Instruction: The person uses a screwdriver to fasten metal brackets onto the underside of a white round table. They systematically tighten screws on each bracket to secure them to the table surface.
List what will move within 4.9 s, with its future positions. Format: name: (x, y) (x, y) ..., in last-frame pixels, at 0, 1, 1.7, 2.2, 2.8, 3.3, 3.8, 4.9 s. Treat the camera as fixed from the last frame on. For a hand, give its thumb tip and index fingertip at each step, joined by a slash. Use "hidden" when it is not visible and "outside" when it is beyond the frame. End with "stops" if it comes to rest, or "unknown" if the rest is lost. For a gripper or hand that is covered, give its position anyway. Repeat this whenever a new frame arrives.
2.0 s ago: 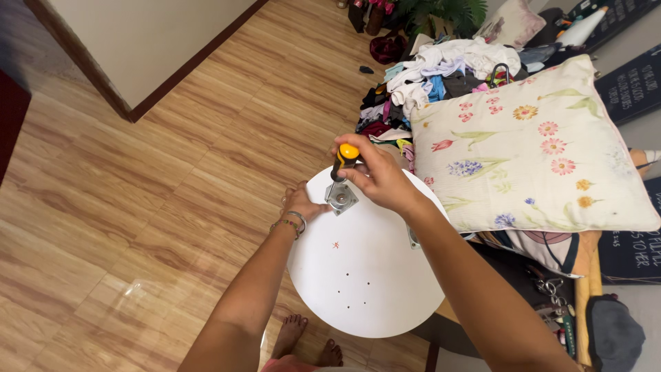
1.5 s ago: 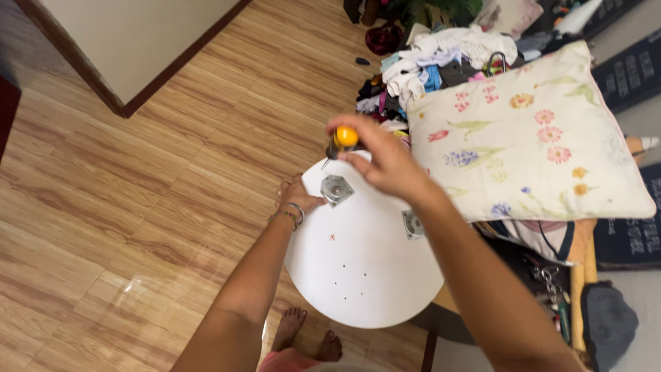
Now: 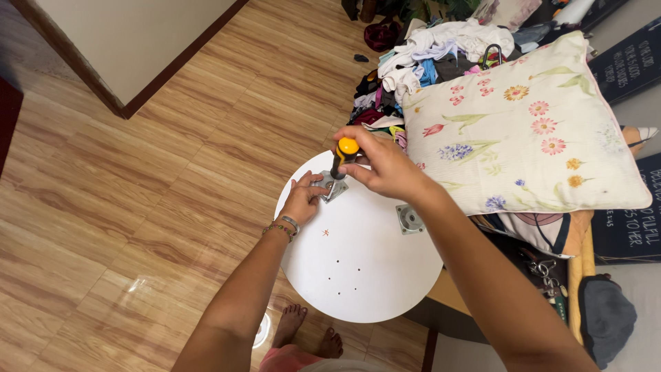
yellow and black screwdriver: (342, 161) (343, 162) (470, 214) (435, 295) (436, 330) (404, 182) (387, 259) (405, 259)
white round tabletop: (359, 237) (359, 237) (367, 241) (381, 264) (353, 265) (355, 263) (364, 258) (378, 256)
left hand: (312, 200)/(330, 194) (328, 210)/(332, 198) (359, 201)/(349, 175) (359, 182)/(335, 171) (308, 192)/(286, 200) (273, 279)/(289, 295) (315, 300)/(330, 311) (375, 274)/(390, 236)
right hand: (341, 170)/(337, 139) (343, 173)/(343, 138) (465, 204)/(488, 162) (434, 252)/(443, 246) (417, 284)/(428, 276) (401, 187)/(404, 171) (379, 267)/(391, 249) (394, 271)/(409, 255)

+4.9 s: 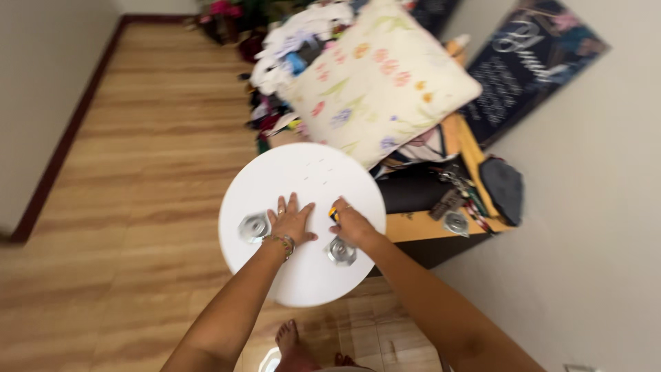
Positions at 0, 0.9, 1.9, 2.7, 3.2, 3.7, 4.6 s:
yellow and black screwdriver: (336, 215) (536, 194) (522, 169) (415, 153) (376, 150) (376, 159) (499, 168)
silver metal bracket: (455, 223) (464, 221) (482, 216) (325, 179) (317, 159) (318, 173) (320, 172)
left hand: (317, 241)/(313, 204) (451, 247)/(463, 226) (471, 227)/(475, 216) (321, 182)/(322, 175) (319, 174)/(320, 160) (318, 191)/(325, 184) (398, 215)/(400, 212)
right hand: (332, 230)/(337, 211) (535, 161)/(544, 151) (513, 142)/(519, 126) (411, 117)/(418, 101) (375, 116)/(386, 103) (378, 127)/(392, 118) (518, 135)/(537, 127)

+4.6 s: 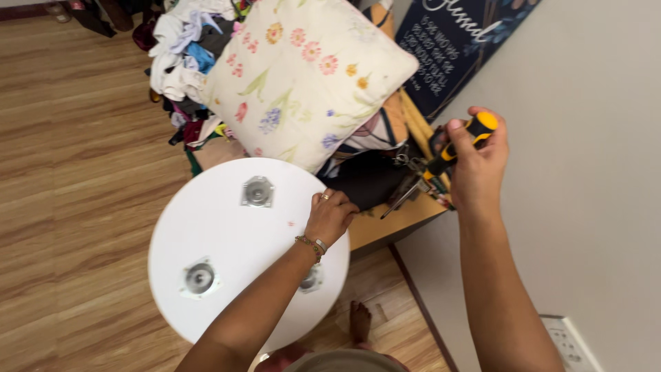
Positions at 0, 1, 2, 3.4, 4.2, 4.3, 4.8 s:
yellow and black screwdriver: (441, 161) (451, 155) (273, 126) (248, 121) (279, 181) (283, 183) (296, 190)
left hand: (353, 215)/(355, 211) (372, 213)/(371, 212) (242, 182)/(235, 174) (255, 179)/(246, 160) (268, 191)/(252, 169) (271, 194)/(252, 168) (273, 200)/(242, 166)
right hand: (454, 124)/(472, 110) (453, 121)/(462, 103) (280, 88)/(291, 77) (243, 113)/(246, 90) (281, 198)/(281, 171) (285, 200)/(285, 173) (297, 207)/(303, 182)

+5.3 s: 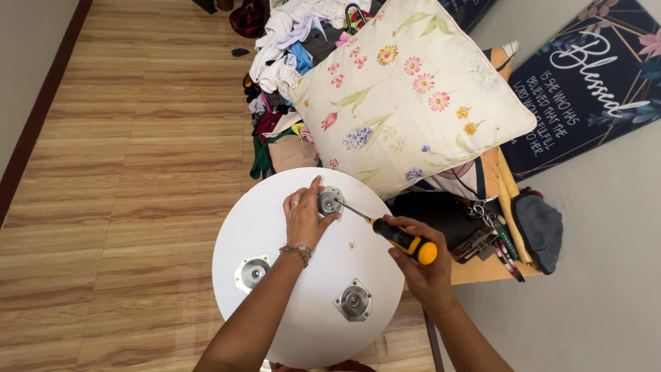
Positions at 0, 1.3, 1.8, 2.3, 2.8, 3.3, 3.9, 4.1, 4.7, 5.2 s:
yellow and black screwdriver: (393, 235) (355, 159) (350, 154) (350, 152) (353, 153) (351, 149) stops
left hand: (338, 220)/(318, 178) (327, 211)/(321, 181) (339, 223)/(332, 173) (332, 220)/(328, 172) stops
right hand: (390, 251)/(408, 231) (349, 165)/(348, 140) (353, 152)/(344, 127) (358, 146)/(350, 119) (353, 144)/(349, 122) (358, 141)/(347, 115) (352, 139)/(355, 113) (354, 137)/(355, 105) (355, 134)/(356, 108) (356, 139)/(352, 108)

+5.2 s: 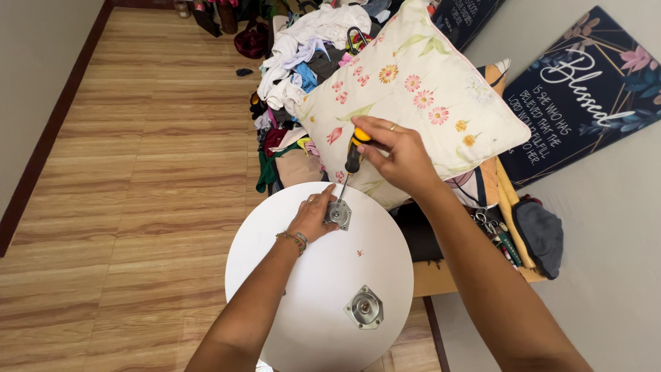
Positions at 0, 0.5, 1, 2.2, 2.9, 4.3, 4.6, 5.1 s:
right hand: (358, 150)/(354, 120) (356, 159)/(342, 130) (351, 159)/(345, 130) (351, 148)/(350, 114) (356, 137)/(361, 113) (350, 151)/(349, 123) (354, 146)/(352, 122) (352, 147)/(358, 123)

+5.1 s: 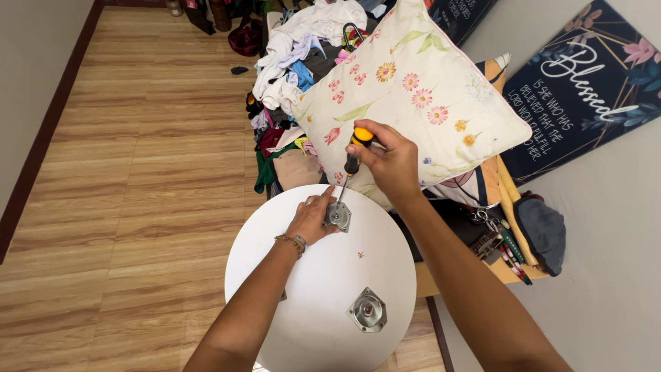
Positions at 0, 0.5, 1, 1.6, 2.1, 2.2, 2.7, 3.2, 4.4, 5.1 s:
yellow and black screwdriver: (354, 158) (350, 161) (348, 166) (351, 165) (388, 169) (427, 169) (559, 244) (602, 255) (378, 198) (371, 213)
right hand: (350, 148)/(356, 123) (341, 149)/(352, 126) (349, 166)/(348, 136) (348, 164)/(353, 135) (391, 168)/(409, 137) (435, 168)/(463, 137) (579, 239)/(613, 217) (618, 255)/(650, 232) (400, 193)/(414, 157) (402, 218)/(403, 203)

